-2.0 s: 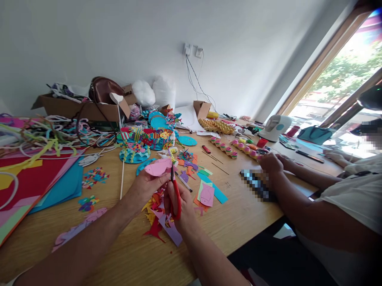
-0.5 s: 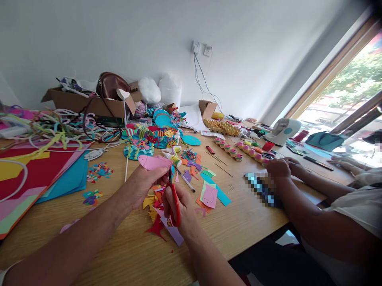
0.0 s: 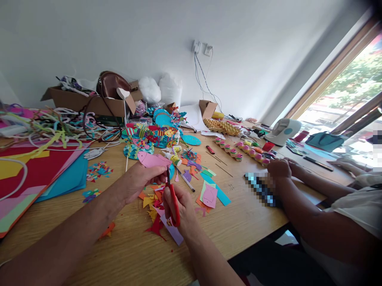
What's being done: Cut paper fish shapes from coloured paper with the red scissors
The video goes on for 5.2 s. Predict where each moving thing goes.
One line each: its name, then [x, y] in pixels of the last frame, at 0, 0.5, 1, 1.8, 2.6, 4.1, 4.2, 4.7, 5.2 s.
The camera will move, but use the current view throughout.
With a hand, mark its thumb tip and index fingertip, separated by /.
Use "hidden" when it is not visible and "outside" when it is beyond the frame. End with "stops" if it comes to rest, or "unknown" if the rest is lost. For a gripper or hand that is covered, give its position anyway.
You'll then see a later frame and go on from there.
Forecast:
red scissors: [171, 195] [169, 195] [167, 196] [161, 199] [170, 197] [172, 198] [172, 198] [170, 201] [168, 202]
pink paper fish: [154, 160] [152, 160] [150, 161] hidden [156, 183] [157, 186] [157, 186] [151, 188] [143, 191]
right hand: [164, 186]/[164, 201] [161, 187]/[164, 204] [157, 189]/[162, 205] [153, 197]/[163, 209] [162, 187]/[163, 203] [164, 186]/[164, 204] [164, 187]/[164, 204] [161, 190]/[164, 206] [158, 194]/[164, 209]

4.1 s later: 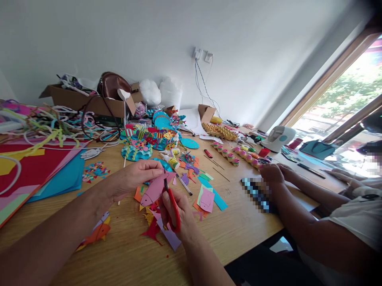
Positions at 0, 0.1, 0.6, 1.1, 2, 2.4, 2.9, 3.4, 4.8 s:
red scissors: [170, 201] [170, 201] [168, 204] [166, 206] [162, 204] [179, 191] [173, 194] stops
pink paper fish: [156, 188] [156, 188] [149, 191] [142, 193] [134, 190] [164, 166] [155, 166] [155, 167] [155, 160]
left hand: [167, 171]/[162, 178] [168, 171]/[162, 178] [165, 176]/[155, 183] [163, 179]/[150, 185] [149, 186]/[147, 186] [164, 172]/[165, 169] [175, 166]/[167, 173] [173, 168]/[169, 174] [169, 168]/[167, 172]
right hand: [162, 189]/[161, 207] [162, 190]/[161, 207] [160, 192]/[162, 209] [157, 197]/[161, 212] [151, 200]/[160, 214] [175, 180]/[170, 200] [168, 184]/[163, 203] [167, 185]/[162, 202] [165, 186]/[164, 205]

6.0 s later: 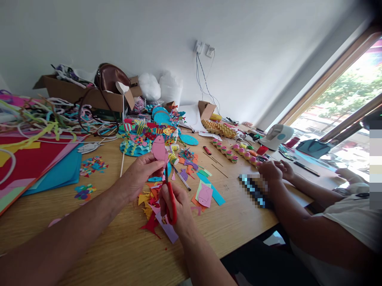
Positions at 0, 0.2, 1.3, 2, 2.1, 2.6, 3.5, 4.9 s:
pink paper fish: [159, 152] [159, 152] [160, 152] [160, 152] [161, 152] [162, 154] [162, 156] [160, 160]
left hand: [168, 163]/[168, 165] [168, 162]/[167, 165] [163, 161]/[160, 164] [164, 160]/[163, 163] [165, 160]/[162, 164] [167, 163]/[162, 170] [173, 165]/[167, 171] [169, 165]/[162, 173]

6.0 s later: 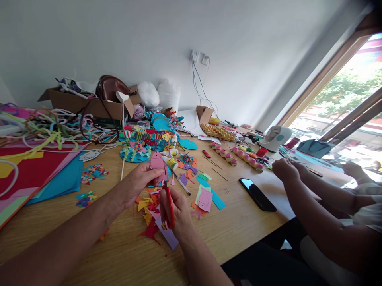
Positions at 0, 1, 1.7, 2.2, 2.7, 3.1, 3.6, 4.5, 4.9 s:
pink paper fish: [158, 167] [157, 167] [153, 171] [161, 175] [161, 177] [163, 179] [164, 180] stops
left hand: [167, 171]/[158, 181] [166, 169]/[157, 179] [159, 161]/[157, 163] [164, 172]/[160, 168] [167, 171]/[159, 178] [168, 173]/[162, 175] stops
right hand: [161, 187]/[160, 203] [159, 187]/[160, 203] [155, 193]/[159, 206] [161, 187]/[161, 205] [161, 188]/[160, 205] [163, 188]/[159, 206] [163, 188]/[159, 206] stops

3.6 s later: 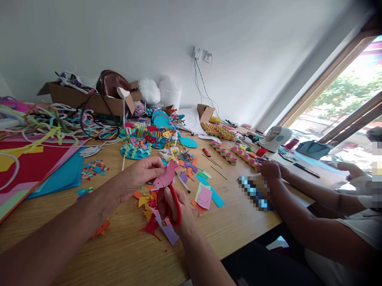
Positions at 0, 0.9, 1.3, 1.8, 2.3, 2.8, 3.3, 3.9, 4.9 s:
red scissors: [171, 198] [173, 199] [173, 198] [172, 200] [169, 202] [174, 205] [182, 206] stops
pink paper fish: [165, 177] [166, 177] [168, 176] [164, 178] [157, 181] [157, 186] [162, 187] [166, 187] [165, 190]
left hand: [170, 170]/[163, 174] [171, 170]/[162, 175] [172, 169]/[163, 175] [170, 171]/[163, 175] [163, 174]/[156, 177] [161, 182]/[154, 182] [166, 182]/[160, 183] [170, 180]/[164, 182] [169, 184]/[164, 185]
right hand: [165, 185]/[160, 202] [166, 186]/[160, 204] [168, 185]/[161, 204] [165, 186]/[161, 206] [160, 190]/[160, 210] [160, 198]/[170, 214] [170, 199]/[177, 214] [173, 199]/[177, 218] [169, 202]/[178, 220]

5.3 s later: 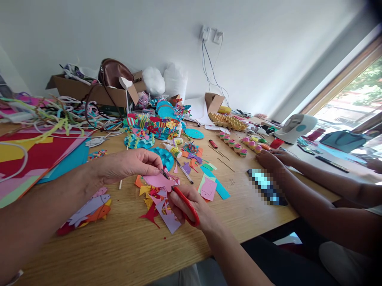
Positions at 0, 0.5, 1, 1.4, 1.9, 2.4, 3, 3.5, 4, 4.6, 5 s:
red scissors: [180, 196] [178, 199] [183, 190] [175, 177] [174, 174] [174, 167] [175, 163] [183, 163] [169, 171] [196, 181] [210, 194]
pink paper fish: [160, 180] [156, 184] [151, 184] [150, 180] [151, 178] [146, 175] [104, 192] [94, 198] [79, 207] stops
left hand: [165, 174]/[159, 176] [158, 179]/[154, 180] [153, 179]/[150, 179] [159, 167]/[151, 173] [154, 174]/[144, 180] [144, 172]/[133, 176] [100, 186]/[104, 181] unknown
right hand: [166, 192]/[175, 209] [164, 198]/[174, 214] [172, 186]/[178, 202] [155, 189]/[165, 182] [156, 186]/[165, 180] [157, 179]/[165, 175] [164, 166]/[169, 165] [174, 164]/[178, 164] [163, 172]/[168, 176] [194, 186]/[194, 181] [212, 197]/[209, 195]

